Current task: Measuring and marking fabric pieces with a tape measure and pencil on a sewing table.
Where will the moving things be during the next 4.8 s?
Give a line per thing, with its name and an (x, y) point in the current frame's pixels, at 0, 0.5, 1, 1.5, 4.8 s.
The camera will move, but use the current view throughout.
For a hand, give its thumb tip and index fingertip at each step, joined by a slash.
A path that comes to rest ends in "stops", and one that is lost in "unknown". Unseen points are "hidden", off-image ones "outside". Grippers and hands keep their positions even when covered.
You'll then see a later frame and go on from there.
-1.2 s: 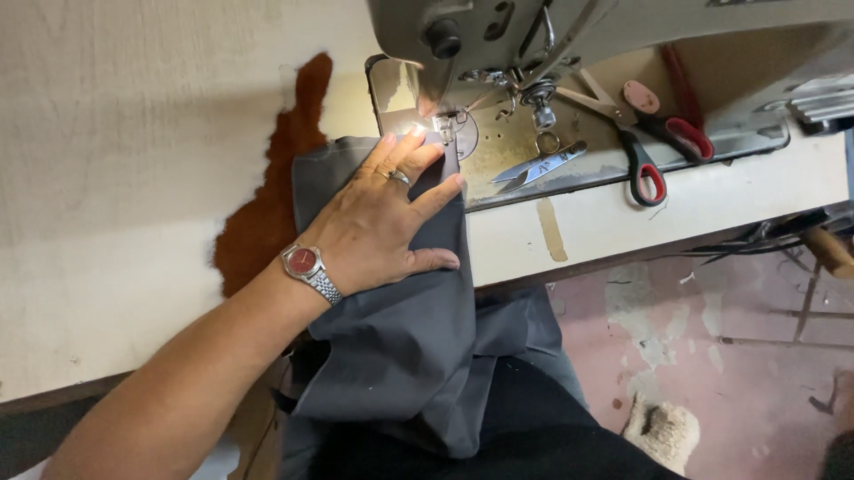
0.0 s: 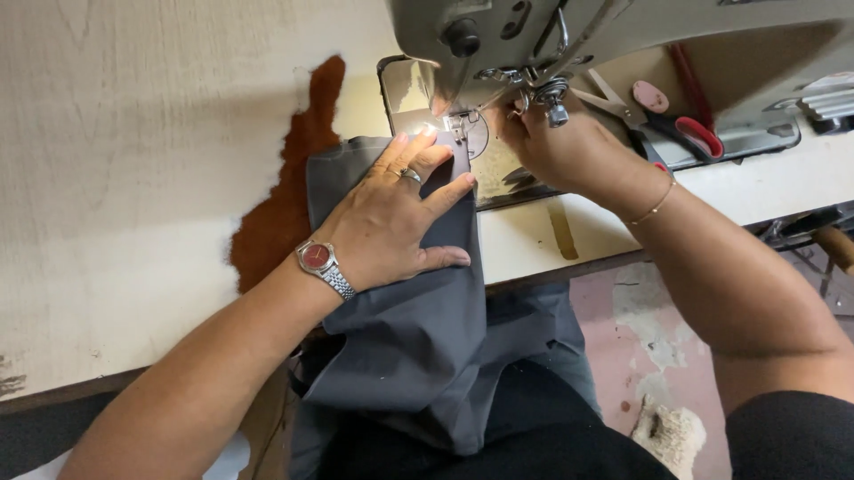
right hand: (535, 122)/(521, 95) (510, 162)/(511, 172) (518, 104)/(552, 100) (472, 246)/(474, 231) outside/(835, 88)

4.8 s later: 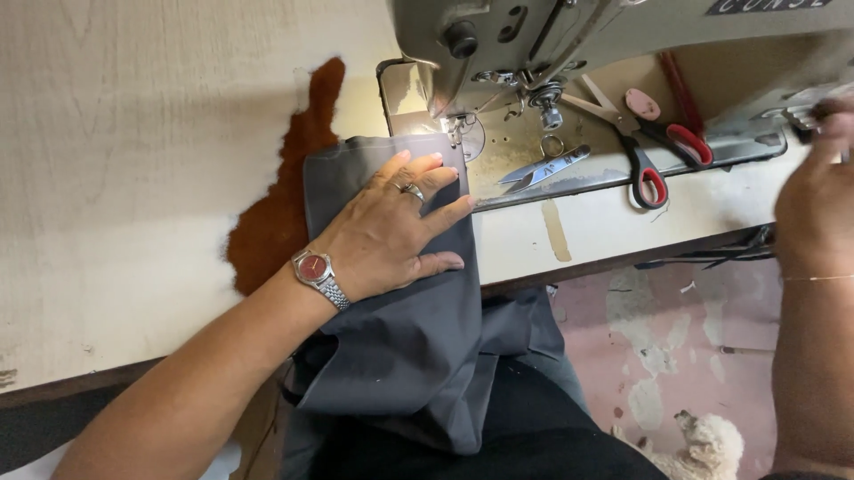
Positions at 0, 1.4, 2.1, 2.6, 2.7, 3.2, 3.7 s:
dark gray fabric piece: (394, 285) (392, 283) (392, 279) (390, 265) (389, 258) (388, 224) (381, 217)
left hand: (458, 263)/(468, 199) (455, 267)/(468, 207) (460, 301)/(460, 210) (458, 282)/(458, 193) (455, 272)/(457, 187) (448, 237)/(451, 153) (441, 226)/(448, 144)
right hand: (845, 120)/(821, 102) (794, 130)/(842, 95) (477, 285)/(464, 257) (476, 276)/(463, 250) (476, 276)/(462, 247) (478, 252)/(466, 233) (589, 210)/(591, 183)

